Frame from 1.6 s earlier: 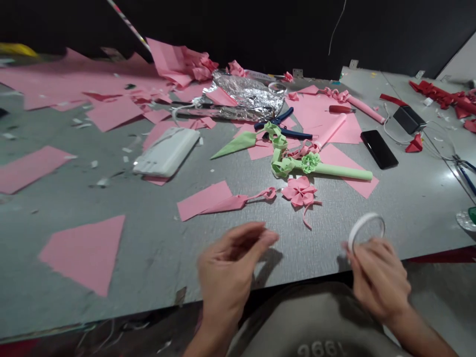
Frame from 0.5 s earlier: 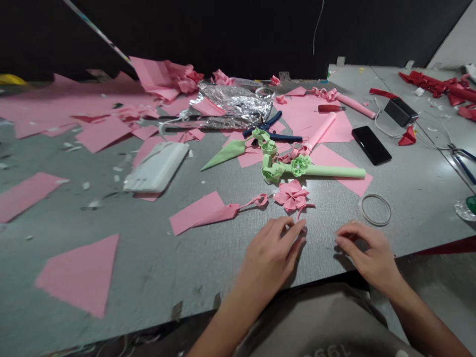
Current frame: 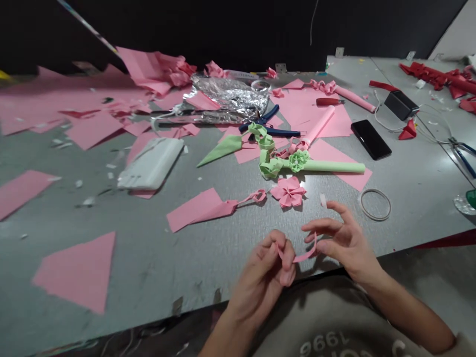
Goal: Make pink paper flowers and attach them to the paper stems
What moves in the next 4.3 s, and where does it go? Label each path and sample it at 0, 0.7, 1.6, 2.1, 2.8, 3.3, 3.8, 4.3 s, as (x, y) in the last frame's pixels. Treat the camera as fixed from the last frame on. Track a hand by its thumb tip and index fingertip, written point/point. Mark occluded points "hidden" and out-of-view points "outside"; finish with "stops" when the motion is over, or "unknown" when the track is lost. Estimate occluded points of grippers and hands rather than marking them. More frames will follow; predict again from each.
narrow pink paper strip: (303, 257) (306, 246) (273, 243) (275, 246) (274, 254) (289, 250) (307, 219) (337, 166)
left hand: (280, 247)/(283, 255) (302, 251)/(303, 258) (267, 234)/(268, 234) (272, 239)/(273, 241) (278, 255)/(274, 250) (288, 254)/(267, 255) (258, 243)/(243, 256) (286, 152)/(281, 154)
right hand: (315, 247)/(324, 209) (326, 251)/(326, 227) (296, 252)/(301, 260) (295, 250)/(298, 257) (293, 256)/(304, 261) (298, 258)/(306, 271) (322, 223)/(324, 228) (335, 151)/(337, 156)

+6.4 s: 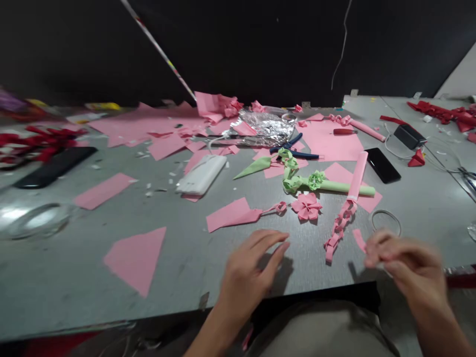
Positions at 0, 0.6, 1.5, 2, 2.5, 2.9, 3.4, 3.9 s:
narrow pink paper strip: hidden (339, 272) (321, 280) (333, 170) (318, 57) (329, 94) (322, 107) (317, 112)
left hand: (286, 245)/(290, 241) (338, 281)/(340, 292) (321, 274)/(321, 288) (332, 167)/(331, 174) (307, 82)/(327, 79) (311, 107)/(339, 110) (303, 121)/(332, 131) (306, 118)/(324, 131)

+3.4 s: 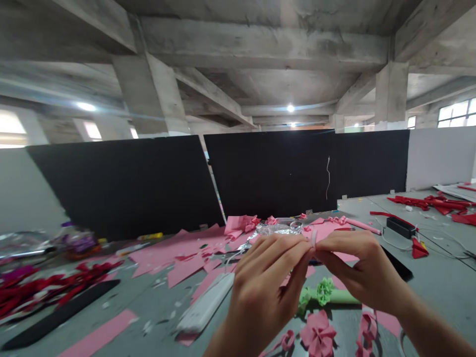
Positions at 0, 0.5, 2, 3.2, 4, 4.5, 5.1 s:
narrow pink paper strip: (312, 243) (311, 243) (312, 246) (311, 254) (327, 231) (356, 264) outside
left hand: (306, 251)/(317, 254) (307, 248)/(314, 253) (303, 252)/(316, 258) (307, 253)/(314, 263) (267, 244)/(276, 248) outside outside
right hand: (315, 254)/(310, 271) (314, 255)/(312, 266) (310, 258)/(308, 271) (310, 261)/(306, 274) (331, 238)/(327, 242) (359, 275)/(355, 272) outside

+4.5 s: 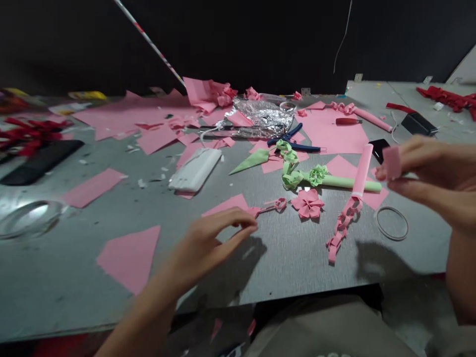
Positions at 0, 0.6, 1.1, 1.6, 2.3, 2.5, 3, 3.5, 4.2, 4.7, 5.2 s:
narrow pink paper strip: (391, 163) (346, 259) (332, 260) (334, 257) (336, 259) (339, 257) (335, 259) (332, 260) (325, 246) (315, 251) (314, 243)
pink paper tube with chain: (357, 194) (357, 194) (354, 191) (352, 193) (352, 191) (349, 191) (350, 193) (346, 194) (349, 193) (346, 199) (342, 207)
left hand: (253, 226)/(254, 228) (328, 265)/(325, 256) (318, 251)/(329, 246) (319, 253)/(325, 246) (323, 251)/(324, 254) (323, 252)/(324, 255) (322, 250)/(331, 246) (320, 251)/(327, 242) (317, 246)/(331, 242) (311, 239)/(313, 237) (306, 237)/(311, 239)
right hand: (387, 178)/(388, 176) (350, 265)/(351, 270) (342, 265)/(339, 277) (343, 264)/(335, 272) (344, 260)/(344, 268) (349, 260)/(347, 268) (341, 266)/(332, 270) (338, 266)/(330, 276) (332, 251)/(323, 255) (319, 259)/(314, 263) (312, 251)/(310, 261)

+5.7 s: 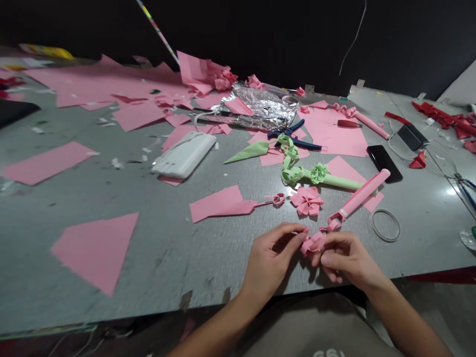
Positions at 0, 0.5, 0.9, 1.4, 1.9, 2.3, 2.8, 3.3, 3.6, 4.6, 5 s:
left hand: (305, 234)/(309, 233) (307, 236)/(312, 235) (306, 240)/(313, 240) (306, 241)/(314, 241) (303, 247)/(318, 243) (303, 245)/(314, 249) (305, 245)/(315, 246) (310, 254)/(315, 248) (308, 252)/(315, 251) (307, 247)/(312, 249) (308, 248)/(312, 254)
right hand: (319, 258)/(311, 255) (315, 243)/(320, 259) (312, 249)/(328, 258) (314, 252)/(328, 257) (314, 244)/(316, 255) (312, 251)/(312, 257) (316, 247)/(311, 247) (314, 252)/(317, 256) (312, 253)/(314, 258) (312, 252)/(315, 255) (309, 252)/(309, 257)

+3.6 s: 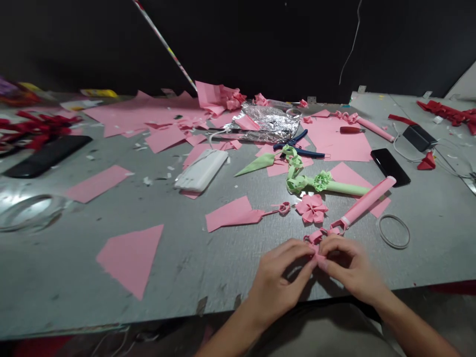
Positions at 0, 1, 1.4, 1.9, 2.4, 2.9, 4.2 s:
narrow pink paper strip: (319, 258) (318, 256) (315, 254) (315, 250) (315, 248) (319, 241) (317, 247)
pink paper cone with loops: (255, 216) (255, 216) (255, 216) (255, 216) (272, 208) (282, 229) (285, 240)
left hand: (313, 259)/(319, 258) (311, 254)/(316, 257) (312, 256)/(317, 261) (306, 247)/(310, 252) (276, 209)/(280, 202) (285, 228)/(287, 230) (286, 240)/(299, 233)
right hand: (316, 260)/(318, 265) (317, 259)/(320, 263) (314, 259)/(314, 265) (319, 256)/(318, 263) (322, 254)/(320, 259) (323, 244)/(320, 249) (326, 254)/(322, 266)

